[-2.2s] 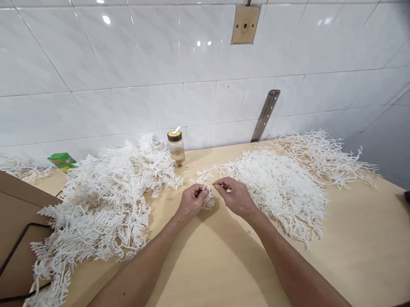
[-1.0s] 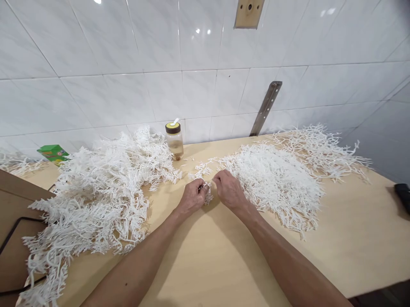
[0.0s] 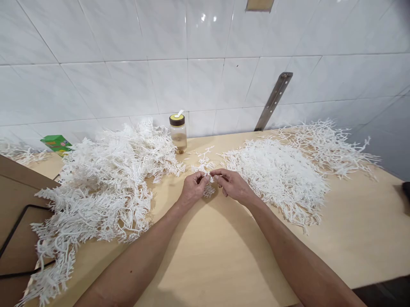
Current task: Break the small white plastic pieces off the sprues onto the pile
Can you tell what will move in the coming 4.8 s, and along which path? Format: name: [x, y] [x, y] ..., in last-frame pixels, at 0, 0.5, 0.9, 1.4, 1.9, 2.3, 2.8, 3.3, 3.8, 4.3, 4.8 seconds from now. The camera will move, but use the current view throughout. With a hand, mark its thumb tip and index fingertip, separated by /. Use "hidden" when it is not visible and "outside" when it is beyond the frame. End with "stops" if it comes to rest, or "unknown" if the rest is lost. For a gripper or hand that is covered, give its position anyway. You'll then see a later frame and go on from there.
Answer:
small white plastic piece: hidden hidden hidden hidden [219, 175] [239, 167] hidden hidden hidden hidden hidden
left hand: [211, 177]/[207, 183] [209, 175]/[206, 180] [210, 175]/[207, 181] [210, 176]/[206, 183] [206, 173]/[201, 181] [205, 171]/[201, 181] [205, 170]/[203, 182] [203, 169]/[202, 179] [207, 174]/[201, 181] [212, 177]/[204, 185] [207, 176]/[201, 182]
right hand: [215, 177]/[210, 175] [210, 178]/[213, 183] [212, 178]/[215, 182] [213, 180]/[214, 183] [221, 177]/[221, 178] [234, 169]/[235, 170] [211, 178]/[208, 177] [212, 177]/[211, 180] [213, 178]/[212, 174] [215, 179]/[215, 183] [214, 179]/[215, 183]

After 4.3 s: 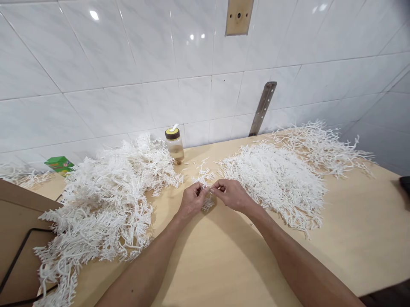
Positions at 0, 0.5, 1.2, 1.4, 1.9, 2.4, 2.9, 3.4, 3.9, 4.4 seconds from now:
white branched plastic sprue: [206, 190] [204, 188] [203, 192] [203, 193] [203, 193] [200, 191] [202, 194] [207, 188] [204, 202] [204, 197]
left hand: [210, 187]/[203, 196] [205, 186]/[200, 193] [202, 181]/[198, 192] [202, 181]/[198, 192] [205, 185]/[199, 192] [197, 179]/[199, 189] [201, 181]/[205, 188] [200, 187]/[199, 177] [206, 188]/[205, 190] [195, 177]/[204, 186]
right hand: [213, 189]/[213, 193] [213, 189]/[214, 193] [209, 188]/[206, 185] [207, 189]/[206, 189] [210, 188]/[210, 193] [241, 172]/[241, 171] [211, 186]/[209, 187] [217, 177]/[217, 183] [211, 188]/[207, 192] [208, 187]/[209, 188]

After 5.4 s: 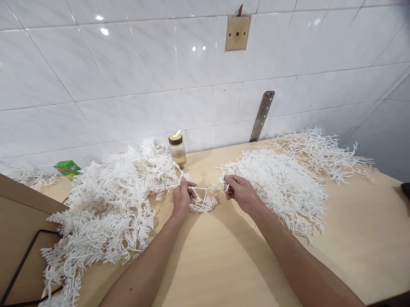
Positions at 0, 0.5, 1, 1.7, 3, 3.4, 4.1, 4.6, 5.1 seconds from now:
white branched plastic sprue: [203, 194] [203, 194] [207, 194] [209, 196] [200, 187] [210, 203] [210, 212] stops
left hand: [184, 176]/[195, 186] [189, 176]/[198, 190] [196, 178]/[196, 189] [194, 181]/[193, 193] [200, 182]/[198, 187] [207, 185]/[204, 188] [214, 190]/[210, 196] [215, 191]/[209, 199] [212, 190]/[207, 198]
right hand: [223, 177]/[227, 184] [225, 184]/[226, 180] [221, 188]/[219, 183] [214, 192]/[212, 186] [204, 215]/[195, 217] [221, 182]/[218, 180] [216, 186]/[218, 189] [221, 189]/[219, 192] [240, 177]/[239, 179]

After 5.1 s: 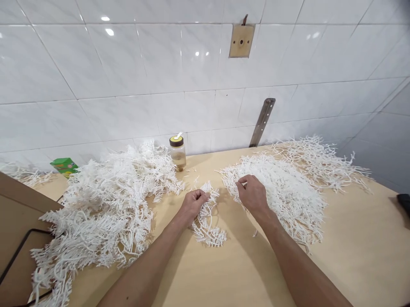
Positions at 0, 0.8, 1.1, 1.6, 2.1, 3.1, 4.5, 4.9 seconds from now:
right hand: [239, 182]/[239, 183] [215, 191]/[215, 195] [214, 191]/[214, 197] [218, 191]/[215, 194] [217, 191]/[216, 196] [221, 185]/[216, 186] [215, 193]/[215, 198] [216, 191]/[217, 197]

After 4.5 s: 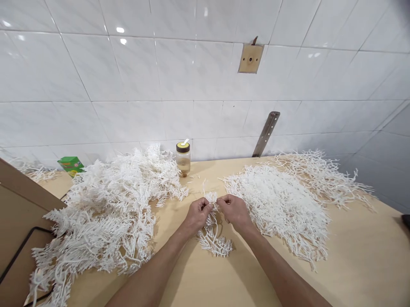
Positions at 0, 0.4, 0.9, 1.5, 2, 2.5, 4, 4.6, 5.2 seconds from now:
left hand: [215, 204]/[209, 211] [215, 204]/[210, 211] [215, 204]/[209, 211] [214, 202]/[210, 208] [214, 201]/[211, 208] [213, 201]/[211, 208] [213, 199]/[210, 206] [209, 197]/[206, 204] [212, 199]/[209, 205]
right hand: [220, 201]/[219, 206] [220, 199]/[221, 206] [237, 193]/[234, 195] [218, 202]/[216, 206] [217, 205]/[216, 207] [215, 204]/[214, 209] [214, 204]/[214, 210] [217, 200]/[217, 204] [212, 207]/[211, 212]

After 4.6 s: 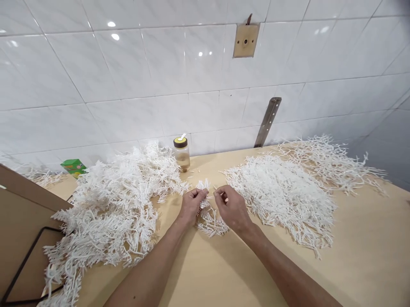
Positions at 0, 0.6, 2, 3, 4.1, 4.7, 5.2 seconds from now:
white branched plastic sprue: [209, 212] [211, 214] [210, 222] [208, 218] stops
left hand: [208, 190]/[205, 198] [211, 192]/[209, 199] [217, 197]/[216, 203] [209, 191]/[204, 202] stops
right hand: [216, 193]/[216, 196] [212, 200]/[212, 205] [225, 189]/[222, 191] [215, 195]/[217, 201] [214, 195]/[214, 198] [213, 197]/[212, 200] [222, 193]/[221, 193]

